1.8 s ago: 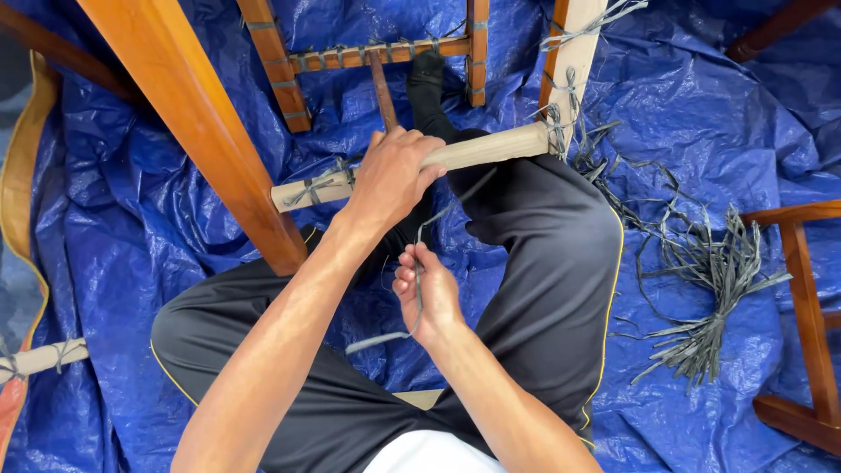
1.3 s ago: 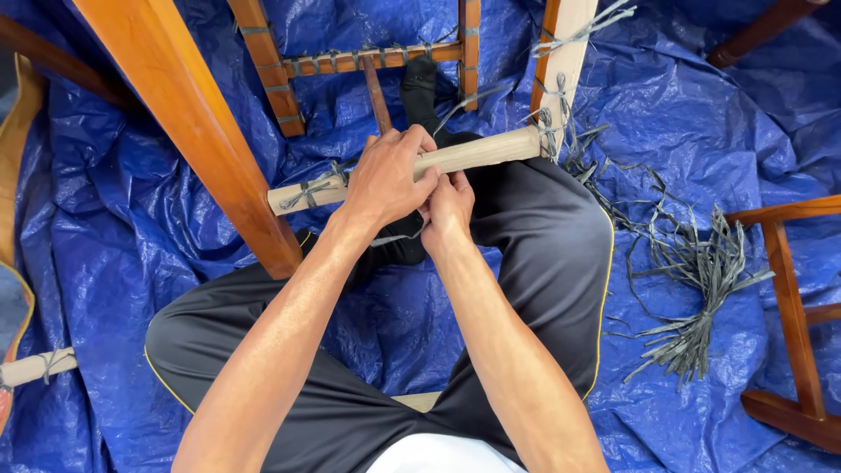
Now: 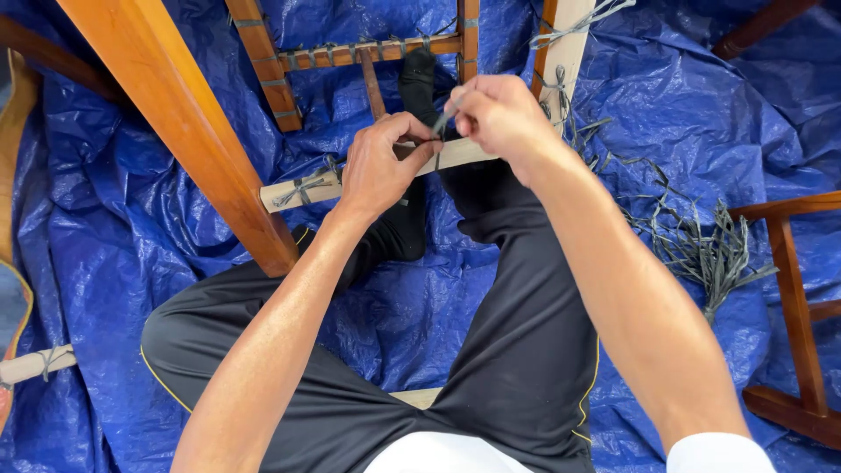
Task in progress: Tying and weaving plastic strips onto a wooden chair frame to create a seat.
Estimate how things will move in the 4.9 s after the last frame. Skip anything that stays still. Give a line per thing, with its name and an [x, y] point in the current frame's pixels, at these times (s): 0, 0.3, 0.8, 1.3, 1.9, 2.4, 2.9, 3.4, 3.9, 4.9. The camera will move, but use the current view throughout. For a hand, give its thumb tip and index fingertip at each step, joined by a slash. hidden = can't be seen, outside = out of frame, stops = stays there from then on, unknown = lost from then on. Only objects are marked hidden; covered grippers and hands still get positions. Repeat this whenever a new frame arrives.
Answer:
left hand: [437, 146]/[429, 140] [439, 145]/[429, 138] [438, 131]/[425, 127] [435, 130]/[422, 131] [430, 121]/[422, 125] [445, 144]/[443, 132] [438, 136]/[432, 133] [430, 107]/[428, 107] [430, 142]/[424, 145] [423, 93]/[410, 94]
right hand: [458, 99]/[452, 114] [441, 59]/[432, 74] [457, 174]/[454, 164] [428, 171]/[414, 174] [447, 183]/[436, 196] [461, 108]/[456, 128] [448, 133]/[446, 138] [433, 138]/[434, 151] [447, 143]/[452, 134] [445, 153]/[449, 159]

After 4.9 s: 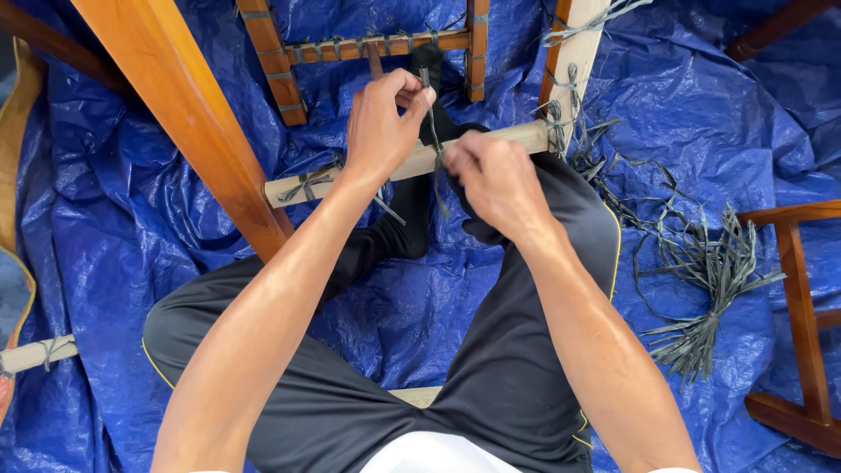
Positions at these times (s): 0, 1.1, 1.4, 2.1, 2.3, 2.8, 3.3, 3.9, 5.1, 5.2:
left hand: [432, 94]/[419, 95] [438, 183]/[442, 197] [416, 132]/[411, 143] [425, 148]/[418, 148] [430, 153]/[427, 153] [432, 151]/[428, 130] [428, 151]/[411, 125] [426, 146]/[431, 135] [418, 131]/[421, 119] [416, 130]/[420, 118]
right hand: [452, 154]/[456, 161] [439, 125]/[450, 134] [435, 140]/[438, 138] [443, 139]/[443, 146] [444, 140]/[443, 146] [435, 146]/[443, 149] [441, 151]/[443, 136] [439, 143]/[447, 130] [610, 117]/[615, 111] [686, 133]/[687, 132]

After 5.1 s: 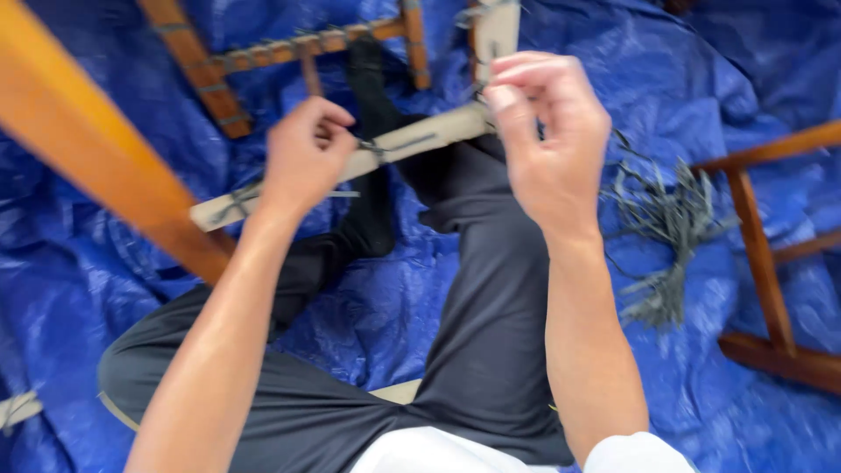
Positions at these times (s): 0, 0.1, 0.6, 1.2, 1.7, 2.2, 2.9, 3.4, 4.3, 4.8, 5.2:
gray plastic strip: [376, 148] [381, 152] [414, 156] [419, 158] [415, 157] [389, 148] [372, 144] stops
gray plastic strip: hidden hidden [575, 263] [563, 259] [570, 262] [604, 255] [553, 239] [409, 138] [396, 128] [403, 113] [398, 79]
left hand: [346, 134]/[346, 122] [343, 134]/[346, 121] [360, 141]/[360, 131] [364, 140]/[364, 132] [361, 136]/[362, 130] [343, 107]/[344, 107] [386, 113]/[367, 117] [395, 142]/[383, 108] [397, 129]/[396, 108] [400, 111]/[389, 110] [396, 116]/[388, 108]
right hand: [507, 90]/[513, 84] [588, 94]/[590, 93] [592, 250]/[593, 246] [575, 255]/[581, 256] [572, 259]/[578, 260] [629, 245]/[626, 243] [539, 202]/[528, 207] [421, 135]/[415, 135] [411, 126]/[405, 148] [415, 52]/[412, 75] [379, 33]/[374, 39]

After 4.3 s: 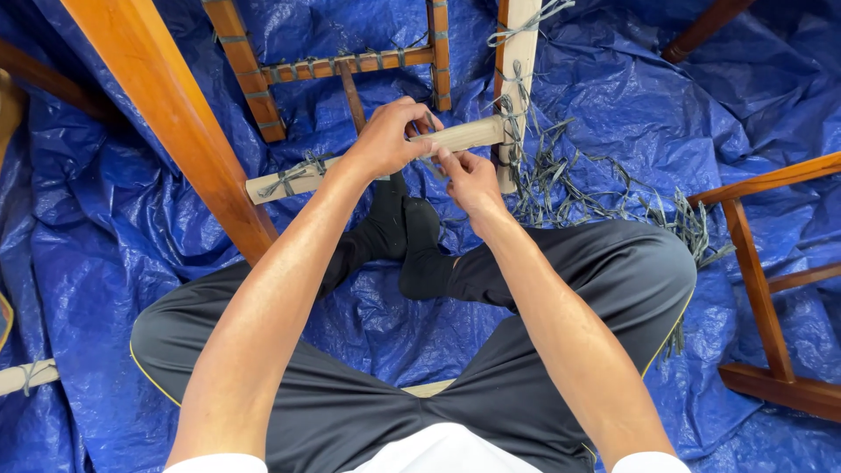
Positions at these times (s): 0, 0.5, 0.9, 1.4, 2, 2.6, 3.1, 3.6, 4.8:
gray plastic strip: [435, 147] [446, 132] [444, 105] [446, 130] [446, 135] [444, 139] [440, 137] [441, 142] [433, 150]
left hand: [436, 147]/[436, 130] [444, 130]/[434, 129] [441, 134]/[434, 127] [440, 121]/[424, 122] [436, 114]/[422, 115] [435, 108]/[423, 112] [430, 90]/[419, 100] [444, 83]/[429, 92] [432, 140]/[434, 133]
right hand: [448, 147]/[440, 166] [461, 83]/[456, 102] [429, 67]/[423, 72] [483, 148]/[473, 147] [435, 165]/[418, 169] [455, 168]/[450, 177] [449, 181]/[444, 193] [450, 191]/[455, 201] [460, 135]/[458, 133]

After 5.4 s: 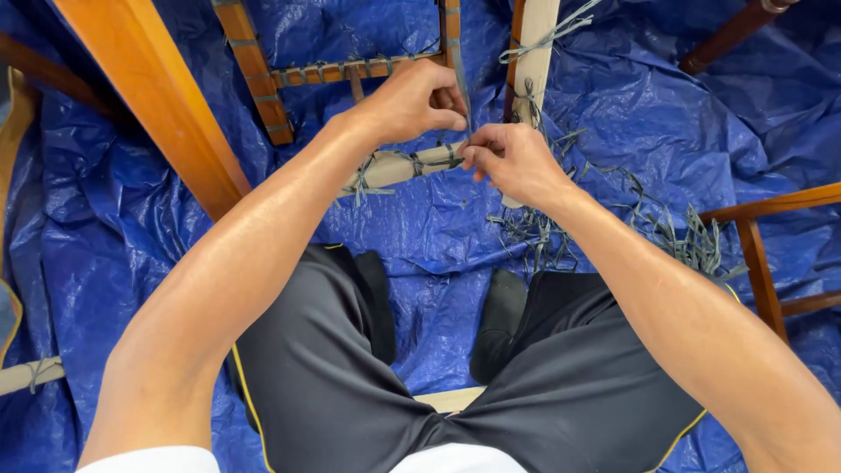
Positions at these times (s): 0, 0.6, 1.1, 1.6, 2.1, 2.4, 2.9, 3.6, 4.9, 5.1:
left hand: [463, 123]/[455, 114] [417, 127]/[420, 115] [425, 115]/[418, 112] [430, 95]/[420, 92] [457, 131]/[450, 122] [447, 105]/[452, 107] [450, 129]/[459, 135] [440, 107]/[427, 107] [454, 182]/[437, 194] [451, 188]/[437, 197]
right hand: [472, 151]/[464, 156] [472, 191]/[469, 194] [461, 190]/[460, 192] [463, 158]/[465, 160] [458, 137]/[454, 141] [460, 137]/[458, 143] [459, 145]/[466, 123] [468, 170]/[474, 169] [453, 136]/[463, 137] [453, 135]/[459, 135]

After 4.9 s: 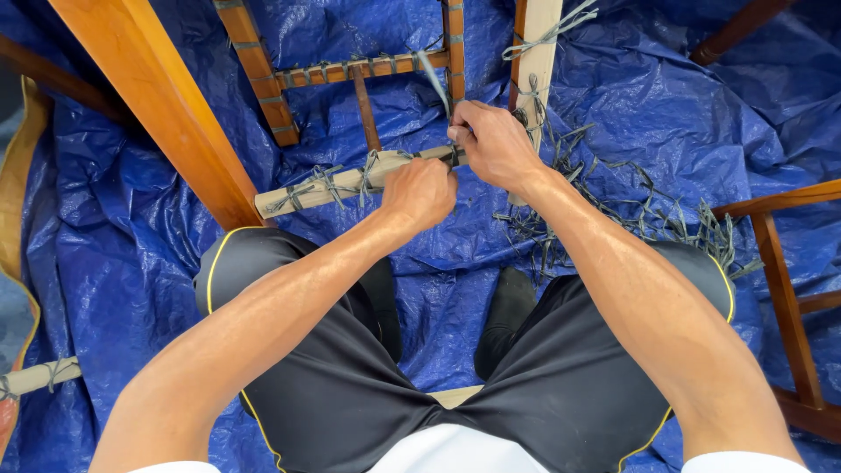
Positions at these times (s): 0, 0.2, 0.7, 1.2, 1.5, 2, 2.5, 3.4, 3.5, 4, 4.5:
left hand: [453, 177]/[437, 190] [450, 183]/[437, 193] [449, 129]/[438, 132] [444, 93]/[437, 104] [437, 143]/[449, 122] [447, 146]/[436, 119] [442, 134]/[450, 127] [431, 138]/[423, 134] [430, 135]/[422, 132] [413, 129]/[415, 105] [435, 123]/[438, 105]
right hand: [450, 130]/[461, 131] [450, 129]/[457, 129] [452, 137]/[453, 135] [447, 136]/[450, 146] [454, 140]/[456, 151] [461, 143]/[459, 135] [454, 139]/[463, 125] [473, 170]/[481, 165] [473, 174]/[483, 169] [559, 136]/[555, 129] [557, 215]/[553, 213]

